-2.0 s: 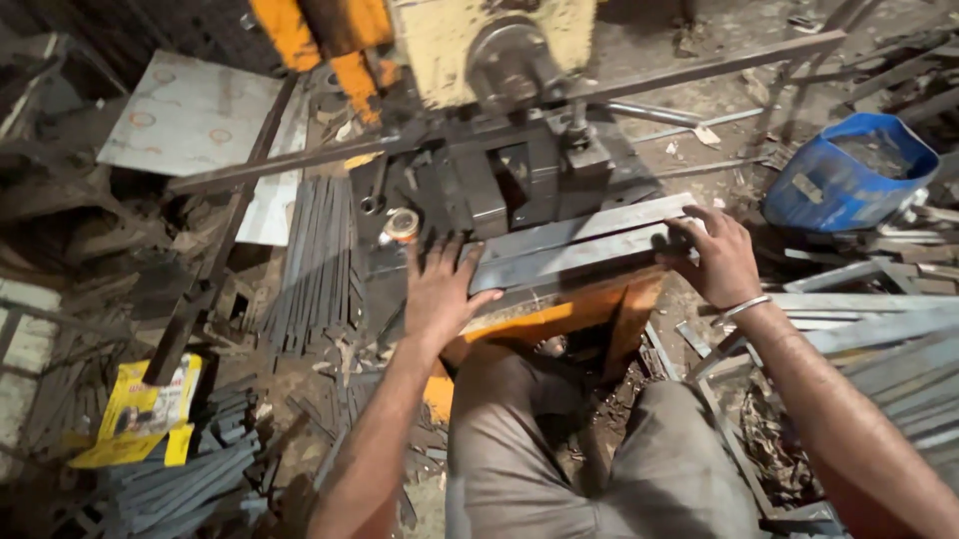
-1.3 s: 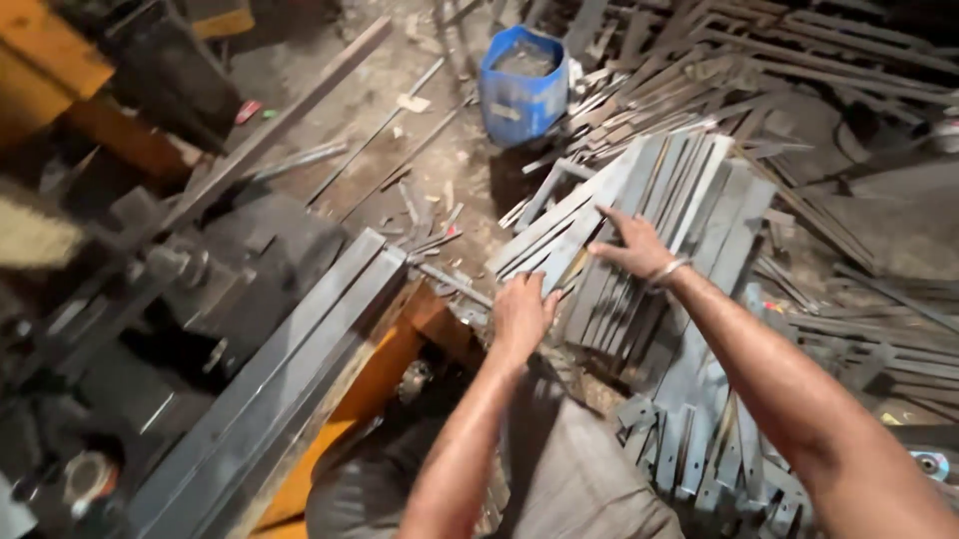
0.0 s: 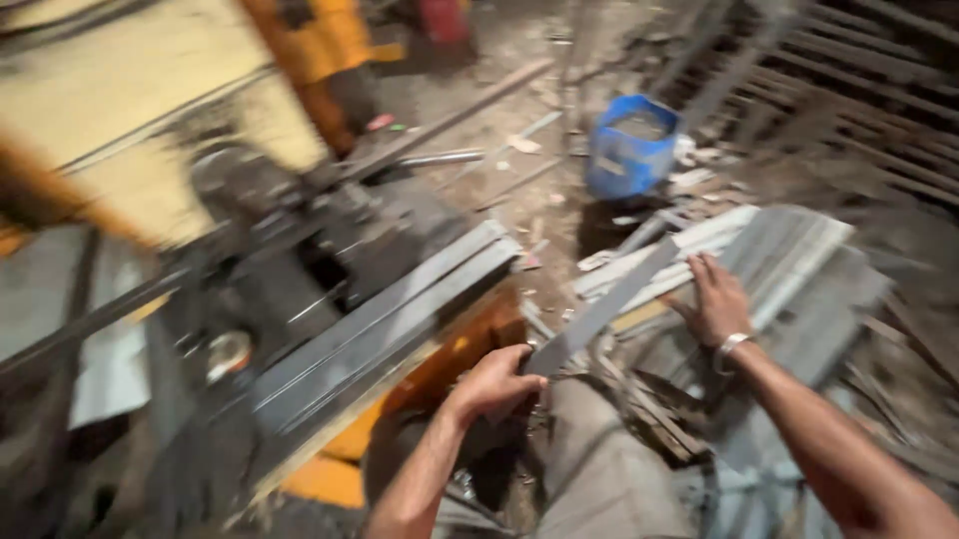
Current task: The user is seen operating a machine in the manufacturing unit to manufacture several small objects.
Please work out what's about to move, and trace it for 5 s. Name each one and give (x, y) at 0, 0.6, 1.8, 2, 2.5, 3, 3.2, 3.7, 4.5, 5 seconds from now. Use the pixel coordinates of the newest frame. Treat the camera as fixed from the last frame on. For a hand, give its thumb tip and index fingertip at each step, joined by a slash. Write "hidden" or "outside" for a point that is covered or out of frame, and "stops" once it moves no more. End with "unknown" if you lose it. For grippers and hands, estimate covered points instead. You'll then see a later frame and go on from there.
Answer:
blue-grey flat metal strip: (602, 310) (404, 365) (370, 313) (379, 302) (379, 302) (384, 304) (387, 304) (387, 308) (384, 309) (382, 302)
left hand: (542, 383)/(535, 368) (357, 451)/(339, 413) (297, 383)/(257, 361) (250, 390)/(214, 377) (205, 390)/(221, 372) (171, 401)/(210, 350) (168, 403)/(204, 352) (186, 399)/(215, 356) (192, 394)/(199, 355) (204, 401)/(224, 383)
right hand: (664, 302)/(688, 254) (516, 284)/(493, 253) (479, 251)/(472, 223) (511, 200)/(499, 191) (512, 188)/(485, 197) (499, 192)/(471, 199) (491, 196)/(465, 202) (497, 193)/(469, 197) (481, 197)/(463, 195) (500, 207)/(482, 210)

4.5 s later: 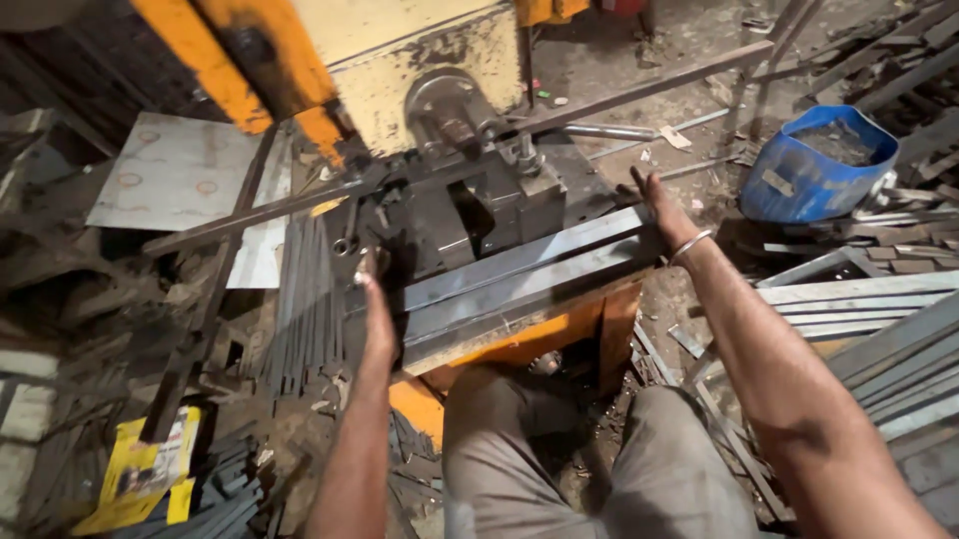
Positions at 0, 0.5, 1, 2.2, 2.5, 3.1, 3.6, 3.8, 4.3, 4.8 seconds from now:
left hand: (362, 278)/(368, 250) (363, 289)/(374, 281) (362, 285)/(370, 271) (380, 290)/(373, 316) (393, 284)/(383, 298) (387, 281)/(374, 299) (389, 279)/(375, 291) (386, 293)/(371, 310) (396, 306)/(374, 323) (389, 300)/(364, 326)
right hand: (655, 172)/(629, 168) (671, 188)/(644, 188) (679, 187)/(649, 191) (646, 183)/(640, 204) (624, 183)/(645, 207) (630, 182)/(649, 210) (627, 185)/(643, 211) (642, 195)/(649, 224) (626, 204)/(650, 237) (668, 213)/(684, 235)

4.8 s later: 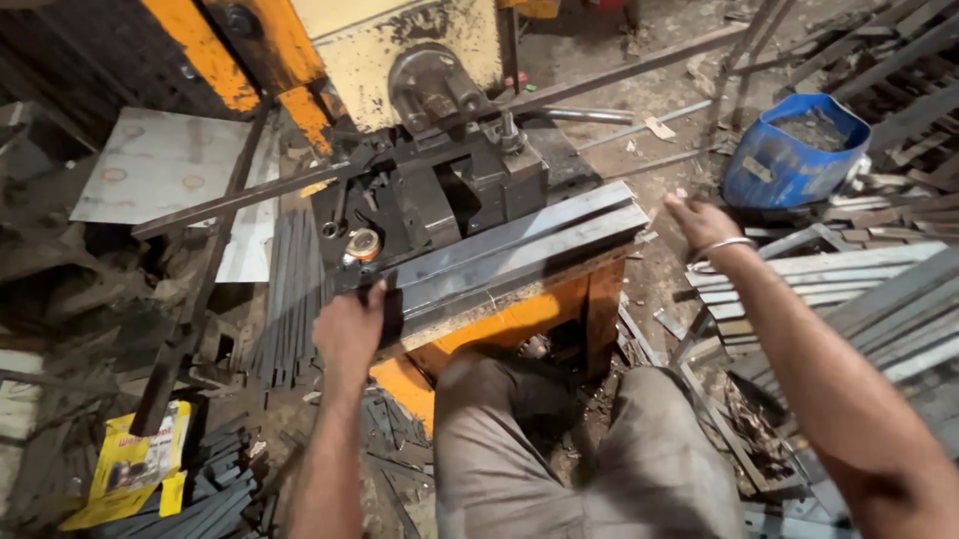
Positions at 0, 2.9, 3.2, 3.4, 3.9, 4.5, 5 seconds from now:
grey flat metal strip: hidden hidden (755, 329) (697, 336) (529, 263) (518, 249) (537, 241)
left hand: (389, 289)/(364, 316) (749, 347)/(756, 359) (767, 382)/(769, 394) (622, 374)/(641, 379) (436, 323)/(422, 289) (422, 309)/(405, 281) (420, 303)/(406, 280)

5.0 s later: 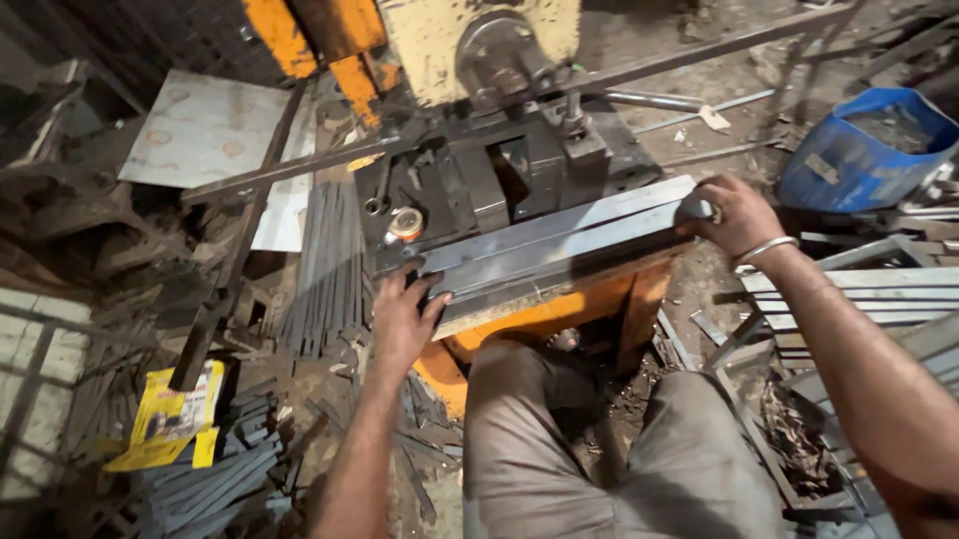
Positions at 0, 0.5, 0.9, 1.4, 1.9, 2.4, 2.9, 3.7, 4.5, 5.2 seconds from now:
yellowish stained metal strip: hidden hidden (953, 349) (935, 340) (921, 341) (800, 359) (585, 298) (546, 257) (540, 263) (540, 263)
left hand: (449, 299)/(437, 275) (476, 301)/(459, 278) (783, 387)/(771, 368) (851, 404)/(809, 377) (793, 389)/(786, 389) (720, 367)/(701, 365) (479, 352)/(466, 308) (443, 307)/(429, 273) (696, 369)/(693, 343) (836, 421)/(788, 404)
right hand: (683, 229)/(694, 199) (705, 243)/(716, 206) (887, 339)/(908, 322) (921, 348)/(924, 341) (934, 338)/(930, 330) (866, 374)/(858, 329) (709, 291)/(699, 245) (666, 240)/(662, 212) (880, 334)/(926, 303) (917, 364)/(953, 344)

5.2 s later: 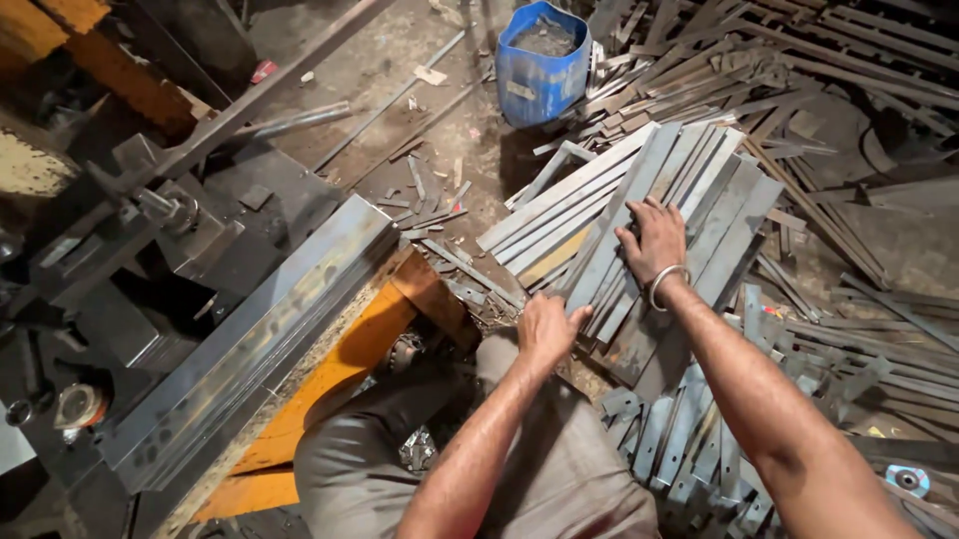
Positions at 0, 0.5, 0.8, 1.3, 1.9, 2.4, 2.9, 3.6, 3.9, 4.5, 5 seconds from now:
yellowish stained metal strip: (255, 344) (255, 344) (255, 344) (255, 344) (255, 344) (255, 344) (265, 341) (240, 378) stops
blue-grey flat metal strip: (620, 220) (593, 238) (540, 281) (296, 322) (249, 318) (242, 321) (245, 318) (215, 352) stops
left hand: (591, 310)/(561, 313) (531, 335)/(524, 335) (457, 360)/(459, 354) (162, 457)/(144, 428) (137, 446)/(87, 434) (119, 453)/(63, 457) (123, 463)/(102, 459) (110, 480)/(63, 488) (267, 440)/(239, 421) (605, 347)/(569, 331) (593, 337)/(569, 330)
right hand: (618, 231)/(630, 204) (614, 231)/(636, 198) (578, 269)/(561, 226) (392, 253)/(370, 218) (353, 239)/(336, 199) (352, 223)/(342, 178) (374, 201)/(379, 189) (392, 197)/(396, 182) (535, 209)/(547, 187) (621, 249)/(634, 221) (634, 242)/(653, 214)

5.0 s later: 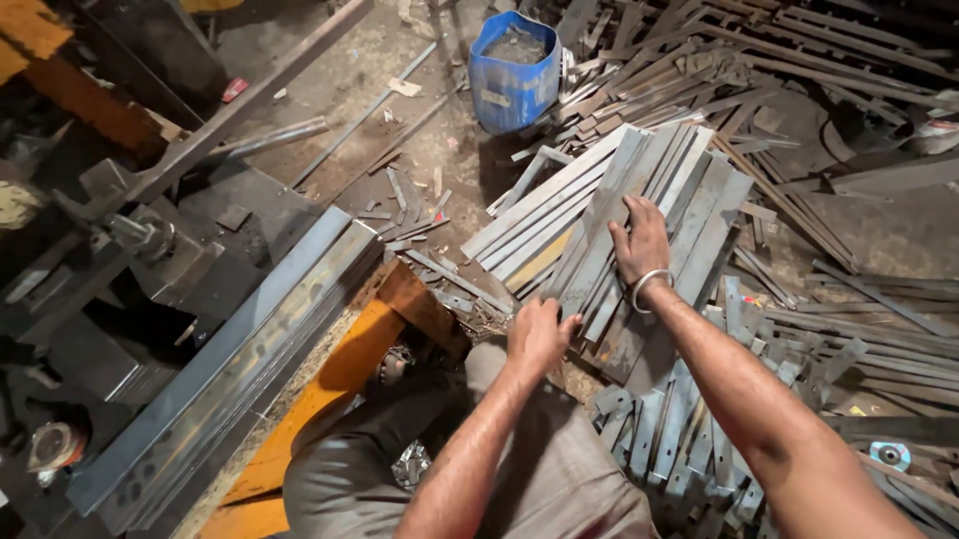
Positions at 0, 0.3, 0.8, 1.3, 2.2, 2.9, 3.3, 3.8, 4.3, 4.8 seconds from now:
grey flat metal strip: (595, 225) (593, 226) (575, 241) (379, 405) (207, 396) (218, 373) (233, 358) (234, 365) (215, 384) (215, 384)
left hand: (578, 317)/(555, 313) (571, 310)/(557, 322) (527, 289)/(519, 291) (261, 469)/(290, 476) (112, 524)/(87, 528) (105, 524)/(93, 529) (120, 507)/(112, 531) (122, 511)/(102, 523) (428, 388)/(422, 373) (564, 331)/(542, 321)
right hand: (611, 225)/(627, 197) (610, 224)/(626, 197) (604, 227)/(621, 197) (502, 305)/(475, 270) (345, 280)/(323, 243) (378, 259)/(355, 198) (395, 263)/(392, 209) (368, 258)/(366, 221) (582, 239)/(595, 204) (587, 242)/(602, 209)

